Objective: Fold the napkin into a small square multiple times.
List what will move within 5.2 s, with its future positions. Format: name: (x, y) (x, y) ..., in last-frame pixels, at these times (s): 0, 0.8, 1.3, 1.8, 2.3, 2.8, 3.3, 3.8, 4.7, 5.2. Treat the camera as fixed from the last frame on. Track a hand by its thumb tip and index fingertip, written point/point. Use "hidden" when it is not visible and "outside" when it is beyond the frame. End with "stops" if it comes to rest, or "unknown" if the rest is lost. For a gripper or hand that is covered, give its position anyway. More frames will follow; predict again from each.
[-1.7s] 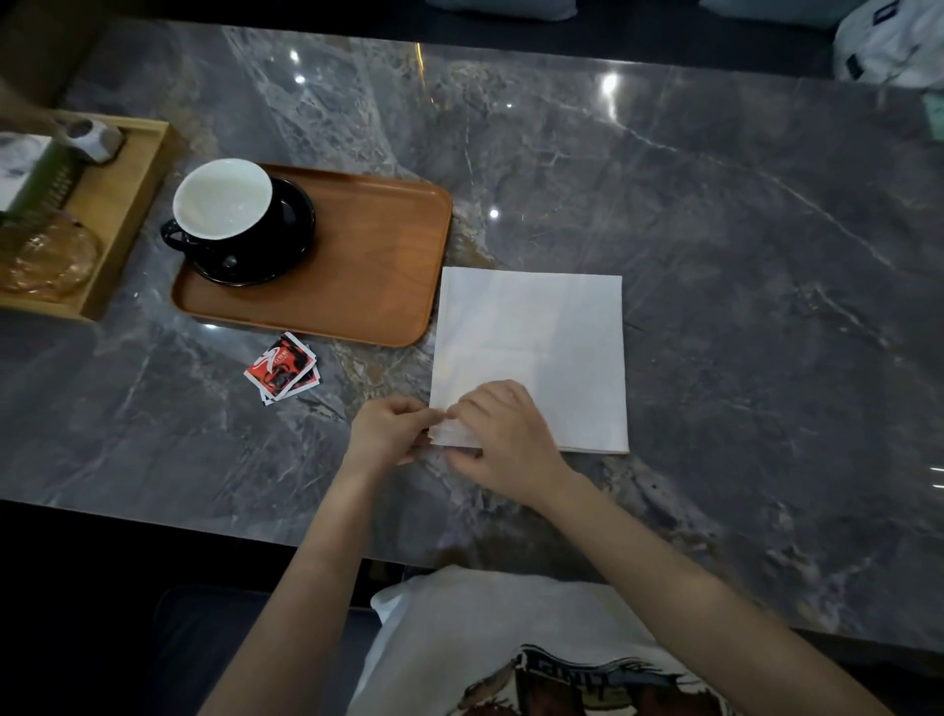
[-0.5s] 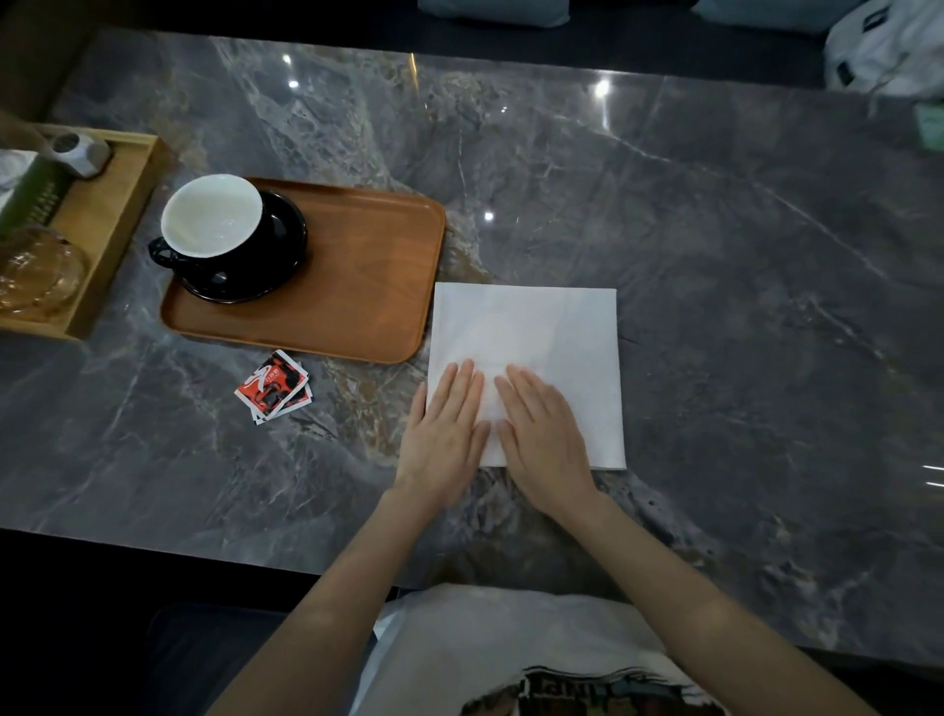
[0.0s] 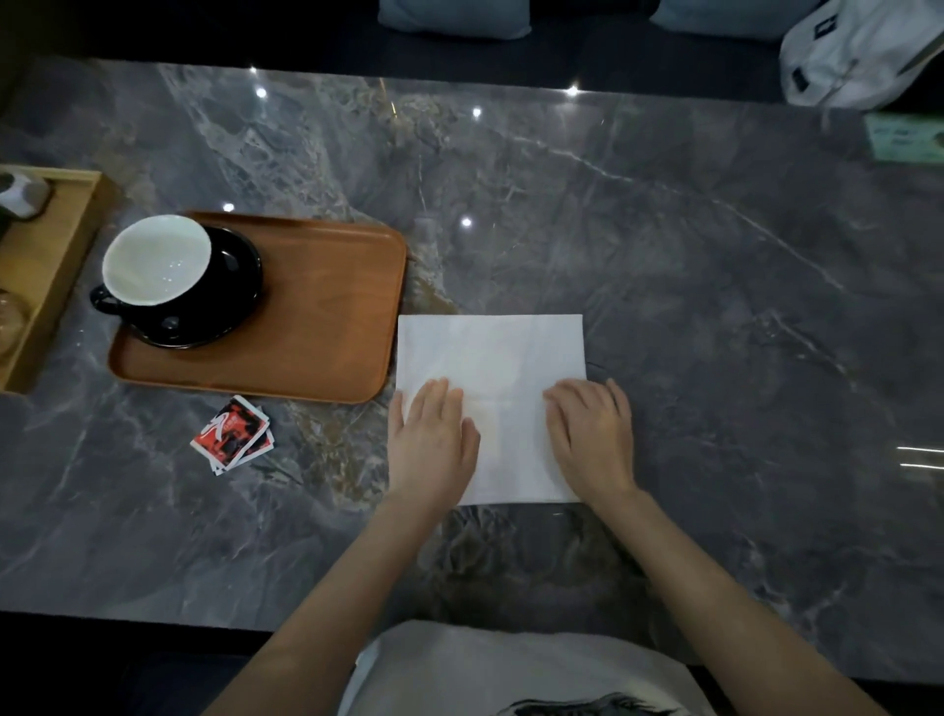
white cloth napkin: (494, 407) (493, 410) (492, 412) (498, 406) (498, 444) stops
left hand: (463, 426)/(453, 405) (445, 336)/(451, 314) (436, 354)/(440, 317) (427, 325)/(445, 316) (422, 436)/(439, 424) (417, 504)/(427, 486) (424, 500)/(419, 497) (488, 447)/(486, 413) (447, 445)/(425, 398) (450, 441)/(429, 389)
right hand: (556, 403)/(551, 394) (549, 338)/(560, 304) (551, 350)/(556, 333) (574, 332)/(582, 338) (584, 421)/(558, 383) (599, 484)/(581, 452) (589, 478)/(575, 446) (544, 418)/(542, 386) (493, 434)/(511, 372) (546, 447)/(573, 394)

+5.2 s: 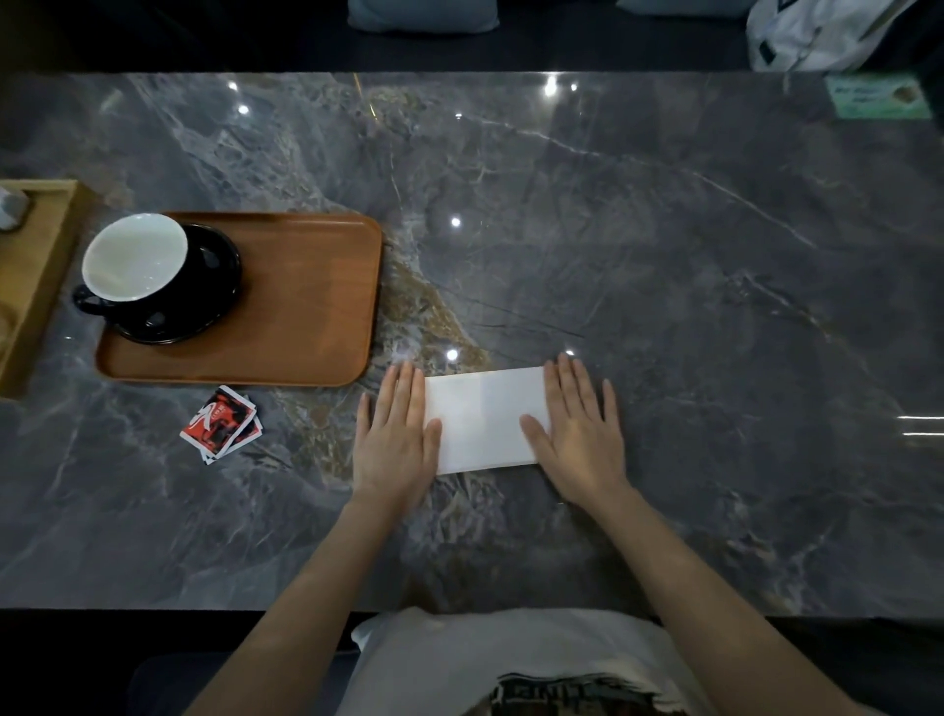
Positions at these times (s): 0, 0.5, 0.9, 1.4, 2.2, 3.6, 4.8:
white cloth napkin: (482, 421) (488, 421) (487, 420) (488, 418) (490, 416) (432, 414) (428, 416)
left hand: (433, 414)/(411, 368) (483, 407)/(466, 354) (511, 411)/(480, 360) (529, 407)/(487, 376) (520, 425)/(489, 369) (411, 435)/(391, 428) (378, 425)/(372, 438)
right hand: (528, 414)/(553, 363) (552, 402)/(584, 353) (551, 394)/(574, 354) (557, 379)/(559, 380) (563, 380)/(563, 379) (413, 357)/(416, 360) (397, 385)/(407, 372)

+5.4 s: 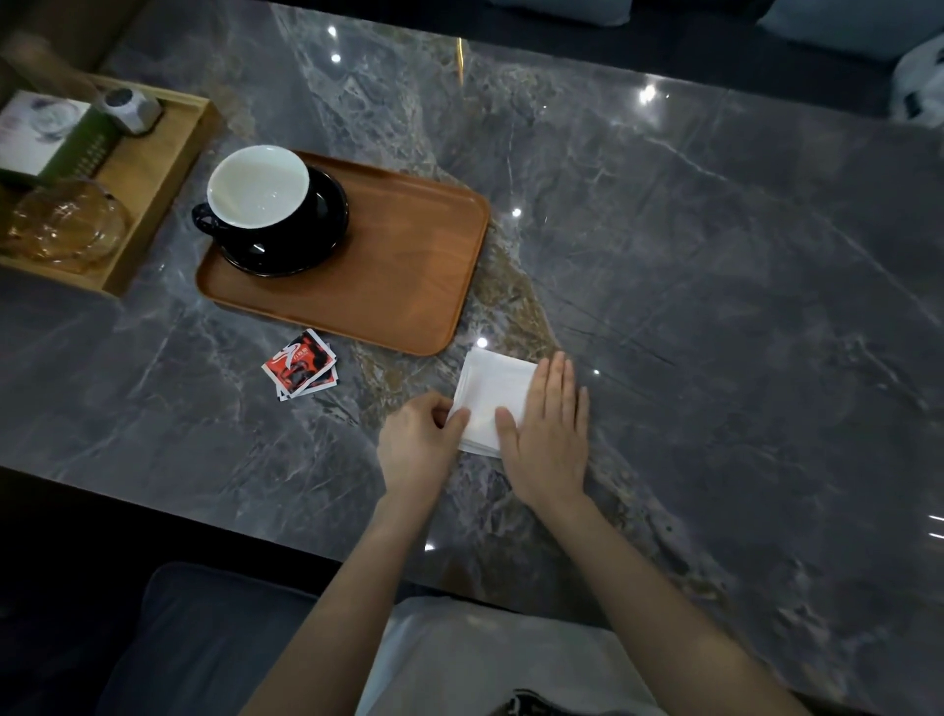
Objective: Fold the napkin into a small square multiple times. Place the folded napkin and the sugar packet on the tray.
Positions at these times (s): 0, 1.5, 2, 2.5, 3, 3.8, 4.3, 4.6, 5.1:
white cloth napkin: (504, 406) (492, 406) (411, 247) (417, 226) stops
red and black sugar packet: (299, 362) (299, 362) (299, 362) (299, 362) (299, 362) (299, 362) (302, 363) (304, 359) (411, 316)
left hand: (461, 405)/(450, 406) (451, 413)/(445, 423) (376, 236)/(382, 241) (376, 202)/(373, 218) (387, 200)/(384, 210) (297, 348)/(295, 322) (284, 380)/(283, 352) (290, 393)/(283, 350) (316, 356)/(317, 348)
right hand: (505, 407)/(549, 369) (508, 381)/(525, 370) (438, 211)/(439, 215) (454, 207)/(457, 228) (461, 203)/(479, 208) (333, 365)/(349, 343) (308, 362)/(322, 342) (328, 365)/(328, 356) (421, 320)/(433, 290)

